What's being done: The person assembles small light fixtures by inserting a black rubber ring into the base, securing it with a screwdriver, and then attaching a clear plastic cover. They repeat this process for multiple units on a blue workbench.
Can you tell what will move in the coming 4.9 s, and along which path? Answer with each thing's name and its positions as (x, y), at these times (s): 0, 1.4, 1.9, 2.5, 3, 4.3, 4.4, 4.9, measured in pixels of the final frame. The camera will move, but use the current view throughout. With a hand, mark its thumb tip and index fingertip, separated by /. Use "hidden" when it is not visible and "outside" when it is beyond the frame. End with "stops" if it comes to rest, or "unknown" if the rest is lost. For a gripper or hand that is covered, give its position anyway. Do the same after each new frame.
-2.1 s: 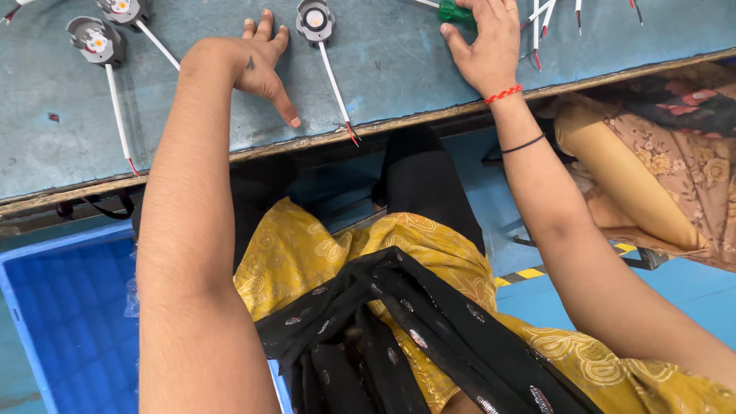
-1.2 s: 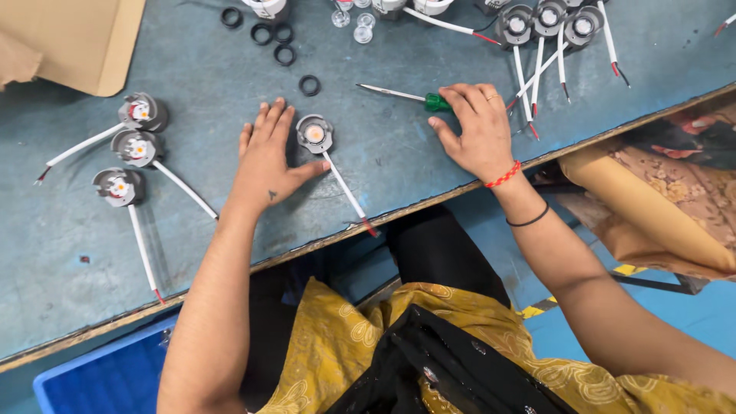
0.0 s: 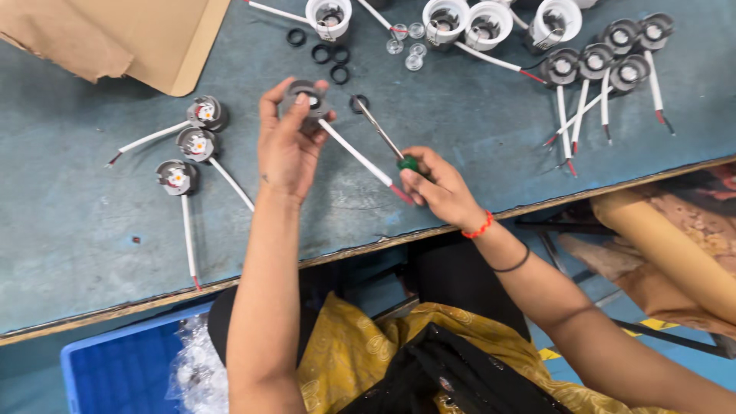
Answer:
gray light base with white cable: (305, 103) (341, 106) (360, 98) (399, 78) (378, 92) (416, 86) (414, 89) (396, 101)
green-handled screwdriver: (401, 159) (402, 159) (403, 147) (407, 142) (408, 147) (413, 146) (416, 150) (430, 148)
left hand: (300, 99)/(292, 82) (275, 96)/(316, 91) (291, 89)/(328, 87) (321, 89)/(349, 85) (312, 93)/(335, 94) (327, 72)/(361, 84) (329, 73)/(362, 86) (317, 87)/(348, 98)
right hand: (407, 171)/(400, 156) (387, 176)/(381, 159) (382, 169)/(373, 150) (383, 168)/(375, 150) (382, 169)/(372, 152) (387, 170)/(382, 151) (385, 171)/(381, 153) (395, 174)/(389, 157)

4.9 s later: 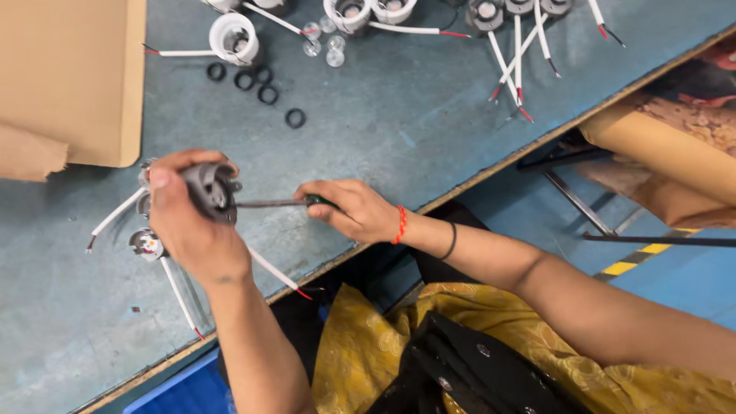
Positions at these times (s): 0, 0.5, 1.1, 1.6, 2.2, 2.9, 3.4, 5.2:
gray light base with white cable: (212, 191) (286, 168) (435, 81) (434, 32) (448, 14) (446, 6) stops
green-handled screwdriver: (306, 201) (407, 140) (421, 169) (423, 167) (427, 160) (422, 156) (395, 161) (385, 122)
left hand: (162, 175)/(215, 164) (279, 157)/(274, 146) (429, 77)/(402, 53) (428, 46)/(413, 41) (457, 66)/(425, 31) (459, 78)/(423, 31) (354, 125)/(356, 102) (297, 142)/(295, 149)
right hand: (311, 214)/(303, 195) (405, 149)/(388, 137) (420, 179)/(395, 164) (423, 180)/(397, 168) (426, 176)/(400, 168) (423, 172)/(399, 163) (396, 174)/(380, 163) (400, 120)/(392, 102)

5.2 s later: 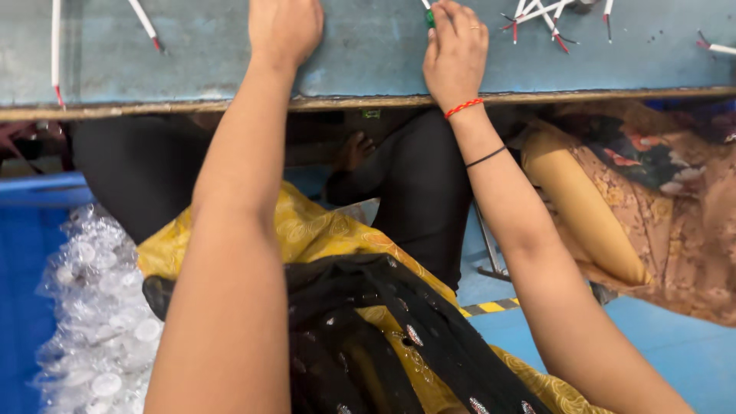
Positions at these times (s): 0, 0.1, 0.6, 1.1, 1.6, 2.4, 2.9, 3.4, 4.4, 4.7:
gray light base with white cable: outside outside outside outside outside (320, 60) (323, 21) (322, 39) stops
small clear plastic lens: outside outside outside outside outside outside outside outside outside (324, 33)
left hand: (316, 2)/(307, 11) (315, 5)/outside (318, 44)/(311, 7) (329, 15)/outside outside (322, 82)/(333, 38) (322, 51)/outside (336, 55)/(324, 11) (320, 59)/(322, 9) (321, 62)/(323, 13)
right hand: (431, 33)/(436, 9) (436, 32)/(436, 8) (347, 31)/(342, 1) (330, 1)/outside outside outside outside outside outside (335, 42)/(327, 24)

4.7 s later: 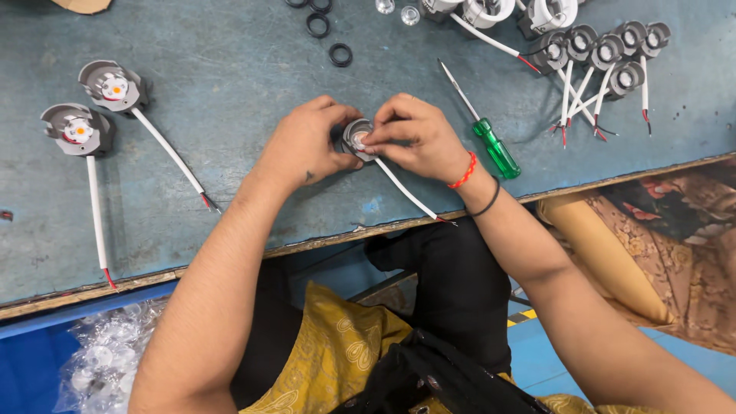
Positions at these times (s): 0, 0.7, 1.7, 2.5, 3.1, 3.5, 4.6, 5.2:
gray light base with white cable: (359, 139) (360, 138) (365, 133) (370, 134) (366, 133) (373, 138) (371, 136) (374, 132)
black rubber ring: (340, 54) (340, 54) (340, 54) (375, 134) (367, 133) (374, 137) stops
small clear plastic lens: (361, 140) (362, 139) (366, 134) (372, 134) (368, 133) (374, 137) (376, 135) (378, 130)
left hand: (358, 168)/(358, 118) (358, 170)/(357, 119) (364, 164)/(366, 111) (371, 164)/(366, 112) (367, 167)/(365, 112) (351, 165)/(349, 97) (374, 173)/(369, 122) (373, 170)/(366, 116)
right hand: (374, 150)/(368, 137) (369, 80)/(357, 49) (397, 116)/(406, 78) (376, 146)/(376, 114) (418, 105)/(415, 93) (404, 105)/(421, 75) (386, 152)/(374, 134) (394, 139)/(378, 129)

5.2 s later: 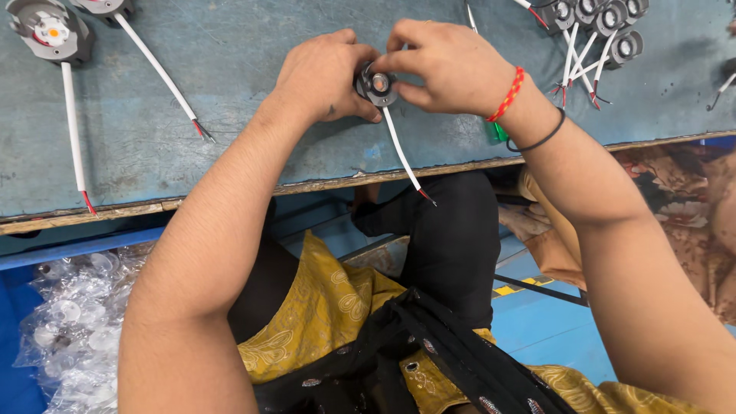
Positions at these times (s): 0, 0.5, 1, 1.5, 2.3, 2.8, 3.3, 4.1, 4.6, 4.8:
black rubber ring: (381, 83) (380, 82) (383, 81) (381, 82) (380, 83) (380, 84) (378, 84) (385, 75) (408, 54) (405, 57)
left hand: (375, 123)/(370, 67) (377, 123)/(372, 68) (379, 123)/(372, 71) (376, 121)/(370, 70) (376, 121)/(369, 70) (377, 122)/(366, 72) (373, 122)/(364, 73) (369, 123)/(366, 64) (362, 130)/(369, 80) (353, 150)/(365, 97)
right hand: (399, 86)/(383, 73) (393, 94)/(392, 84) (398, 94)/(382, 75) (394, 95)/(383, 71) (396, 93)/(379, 74) (383, 90)/(394, 70) (380, 92)/(385, 71) (392, 81)/(393, 74) (416, 62)/(418, 56) (411, 68)/(414, 59)

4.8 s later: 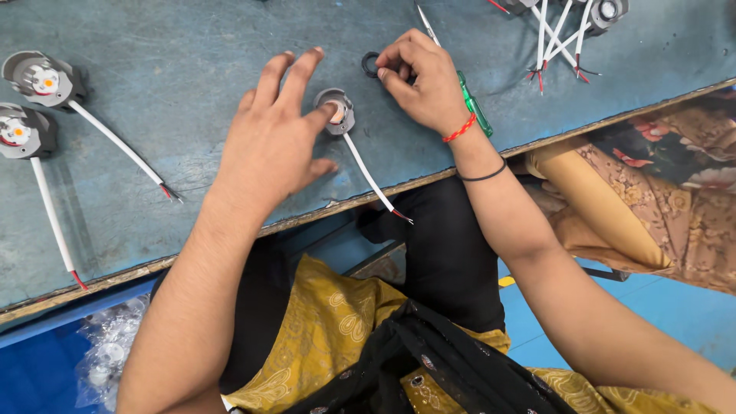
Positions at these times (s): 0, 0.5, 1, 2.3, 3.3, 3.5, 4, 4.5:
black rubber ring: (373, 64) (375, 64) (374, 65) (371, 71) (371, 71) (371, 71) (372, 75) (361, 101)
left hand: (325, 171)/(330, 115) (326, 182)/(335, 116) (332, 176)/(335, 113) (335, 191)/(340, 108) (337, 197)/(330, 115) (336, 195)/(330, 110) (327, 172)/(304, 79) (323, 177)/(310, 87)
right hand: (384, 72)/(385, 63) (386, 73)/(386, 65) (386, 73)/(386, 64) (423, 46)/(392, 84) (443, 23)/(399, 54) (403, 126)/(397, 131) (380, 70)/(384, 36) (361, 121)/(357, 85)

